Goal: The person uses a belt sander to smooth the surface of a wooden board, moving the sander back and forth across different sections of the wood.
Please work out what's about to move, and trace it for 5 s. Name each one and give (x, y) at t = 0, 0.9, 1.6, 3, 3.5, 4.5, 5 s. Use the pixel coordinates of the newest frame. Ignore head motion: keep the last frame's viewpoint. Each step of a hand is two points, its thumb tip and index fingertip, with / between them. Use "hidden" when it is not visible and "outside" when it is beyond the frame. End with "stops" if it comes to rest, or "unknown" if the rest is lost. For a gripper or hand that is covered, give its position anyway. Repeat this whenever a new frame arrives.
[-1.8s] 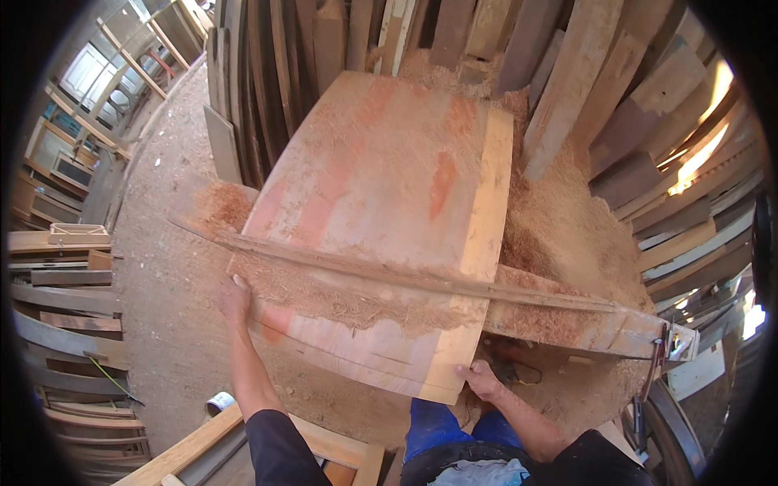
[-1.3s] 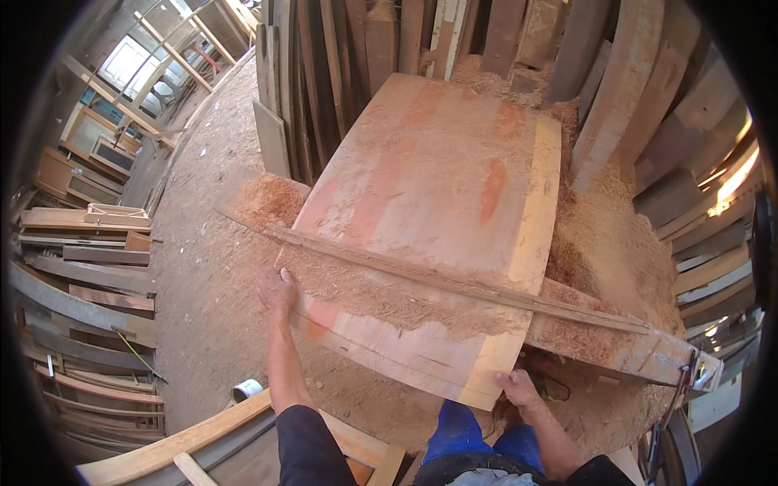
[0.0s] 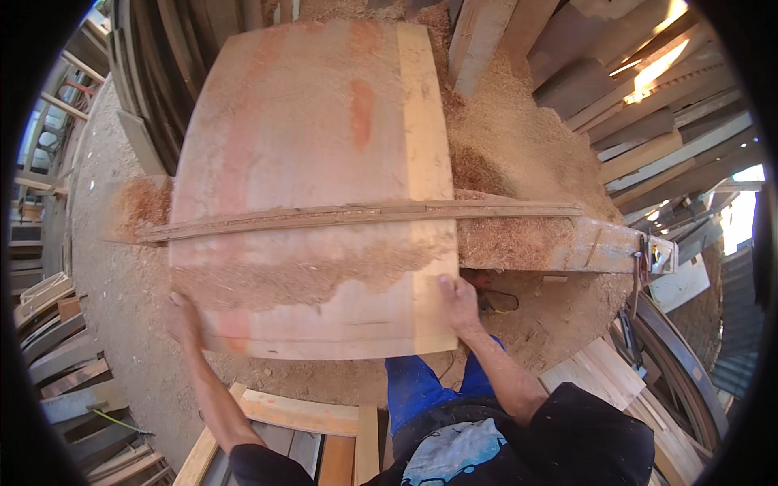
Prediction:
large reddish wooden panel: (316, 182) (357, 236) (383, 232) (377, 267) (363, 268) (378, 273) (350, 252)
left hand: (175, 294)/(174, 303) (265, 370)/(264, 377) (293, 354)/(296, 357) (289, 338)/(286, 333) (287, 364)/(286, 359) (288, 401)/(285, 387) (298, 378)/(300, 371)
right hand: (440, 280)/(444, 290) (522, 325)/(513, 335) (528, 304)/(519, 308) (542, 308)/(521, 309) (533, 274)/(515, 275) (520, 304)/(501, 306) (509, 322)/(493, 324)

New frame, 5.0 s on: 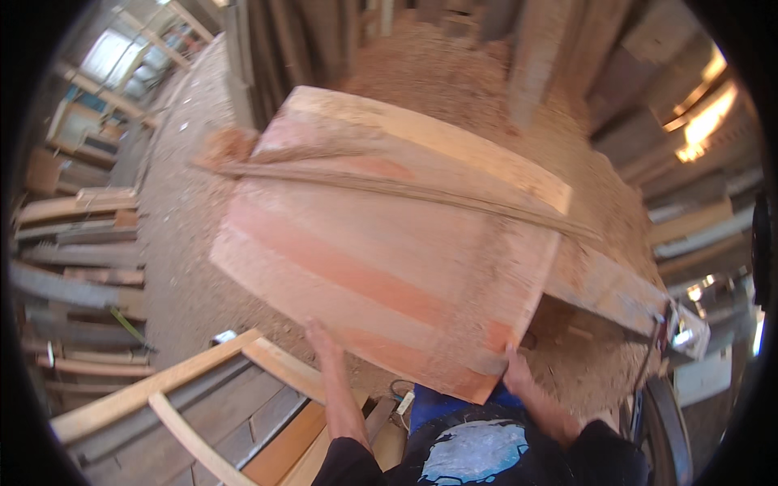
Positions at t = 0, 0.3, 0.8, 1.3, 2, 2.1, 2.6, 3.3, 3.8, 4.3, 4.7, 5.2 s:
large reddish wooden panel: (389, 231) (387, 222) (394, 201) (395, 204) (402, 191) (400, 190) (395, 190) (399, 192) (412, 190) (406, 190) stops
long thin wooden strip: (407, 190) (407, 190) (407, 190) (407, 190) (407, 190) (407, 190) (407, 190) (419, 232) (422, 234) (419, 237) (418, 229) (413, 240)
left hand: (307, 317)/(313, 317) (313, 306)/(321, 302) (313, 275)/(324, 281) (320, 278)/(327, 284) (365, 271)/(370, 278) (368, 271)/(375, 281) (360, 271)/(369, 281) (357, 271)/(365, 277) (358, 274)/(370, 272) (346, 285)/(362, 288) (504, 268)/(498, 223) (526, 260)/(525, 222)
right hand: (510, 344)/(496, 343) (510, 337)/(498, 337) (519, 301)/(506, 307) (528, 315)/(516, 317) (525, 288)/(532, 294) (507, 290)/(513, 285) (466, 254)/(469, 234) (519, 258)/(536, 242) (544, 239)/(548, 239) (545, 231)/(551, 231) (546, 233)/(555, 227) (548, 236)/(554, 239)

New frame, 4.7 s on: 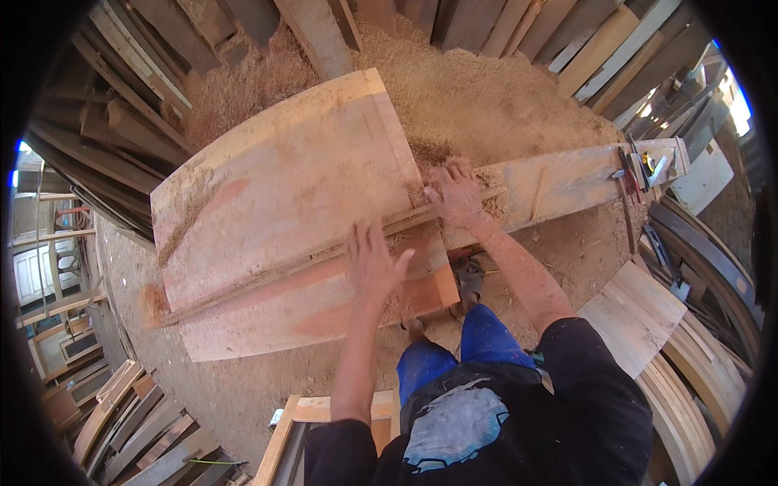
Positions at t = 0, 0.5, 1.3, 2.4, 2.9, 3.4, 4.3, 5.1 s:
long thin wooden strip: (331, 250) (335, 259) (326, 189) stops
red and grey power planer/sander: hidden hidden hidden (474, 280) hidden hidden (329, 373) (325, 395)
left hand: (407, 252)/(373, 219) (429, 225)/(403, 190) (266, 341)/(245, 348) (320, 299)/(286, 297) (329, 306)/(296, 297) (353, 284)/(314, 272) (370, 398)/(374, 398) (341, 412)/(338, 399)
right hand: (429, 187)/(437, 172) (436, 186)/(446, 181) (493, 214)/(504, 199) (478, 277)/(484, 268) (468, 283)/(473, 271) (482, 292)/(486, 277) (338, 390)/(333, 367) (346, 416)/(333, 400)

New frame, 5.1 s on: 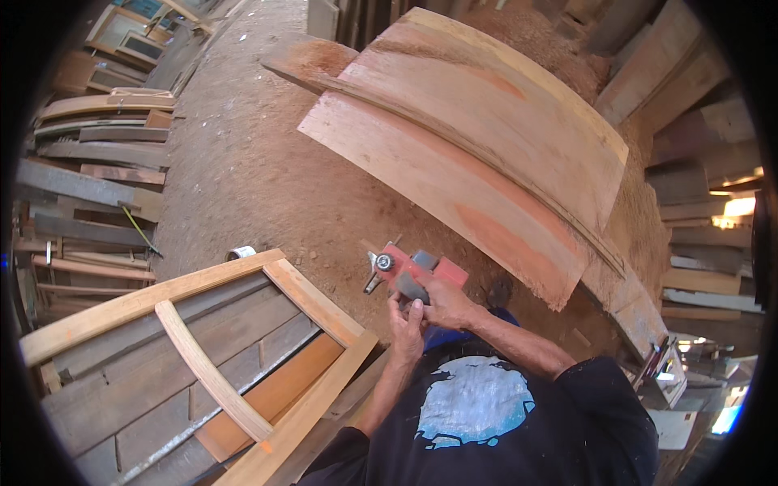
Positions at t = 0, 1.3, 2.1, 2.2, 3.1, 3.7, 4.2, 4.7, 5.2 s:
red and grey power planer/sander: (411, 275) (318, 140) (305, 133) (301, 131) (325, 144) (361, 168) (339, 155) (317, 138) (376, 182)
left hand: (415, 301)/(405, 289) (324, 163)/(318, 160) (308, 153)/(301, 152) (305, 150)/(299, 149) (327, 163)/(319, 162) (368, 195)/(352, 195) (344, 174)/(333, 172) (319, 159)/(316, 158) (384, 205)/(369, 200)
right hand: (413, 308)/(412, 285) (311, 137)/(323, 149) (290, 131)/(305, 136) (287, 129)/(302, 134) (312, 146)/(330, 148) (353, 173)/(365, 172) (333, 162)/(350, 167) (304, 136)/(319, 143) (376, 192)/(390, 195)

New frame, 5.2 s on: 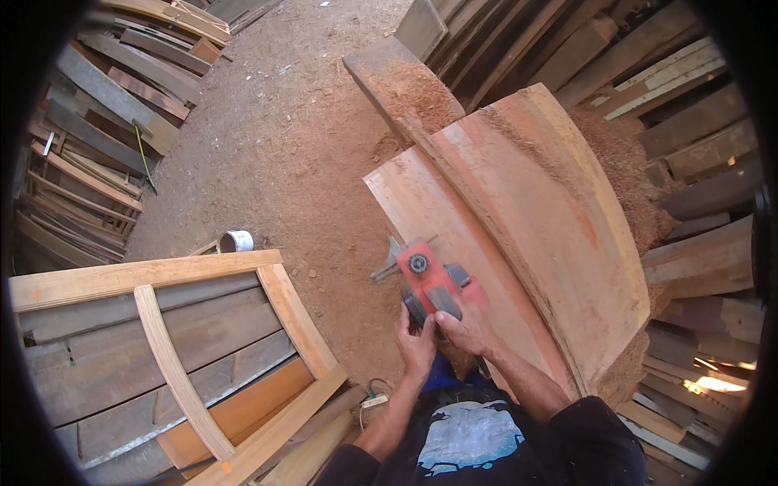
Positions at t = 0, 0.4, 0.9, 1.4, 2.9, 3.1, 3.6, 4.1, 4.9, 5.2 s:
red and grey power planer/sander: (435, 289) (378, 189) (420, 259) (430, 275) (393, 221) (374, 179) (445, 298) (401, 232) (458, 318) (448, 307)
left hand: (432, 313)/(415, 296) (370, 211)/(360, 204) (417, 288)/(398, 274) (430, 304)/(403, 287) (387, 241)/(378, 232) (363, 201)/(360, 198) (439, 324)/(419, 309) (396, 257)/(382, 243) (450, 342)/(430, 324) (442, 332)/(424, 314)
right hand: (437, 314)/(442, 308) (365, 197)/(377, 200) (420, 279)/(424, 274) (429, 298)/(435, 289) (385, 231)/(398, 230) (357, 185)/(370, 189) (448, 322)/(448, 306) (396, 246)/(406, 243) (461, 342)/(462, 332) (450, 333)/(453, 319)

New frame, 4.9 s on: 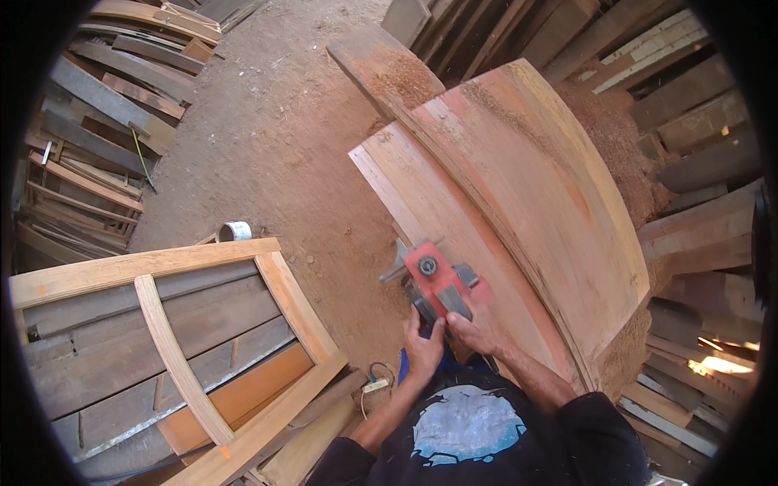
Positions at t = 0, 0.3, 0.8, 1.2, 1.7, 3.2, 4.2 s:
red and grey power planer/sander: (444, 290) (433, 280) (362, 177) (432, 269) (445, 297) (446, 301) (474, 339)
left hand: (438, 317)/(418, 300) (429, 306)/(411, 289) (352, 195)/(351, 192) (426, 291)/(413, 279) (441, 320)/(423, 304) (439, 323)/(423, 308) (468, 362)/(448, 344)
right hand: (445, 313)/(447, 304) (433, 303)/(438, 291) (351, 178)/(362, 183) (431, 291)/(436, 274) (447, 323)/(451, 311) (450, 326)/(450, 315) (481, 369)/(480, 355)

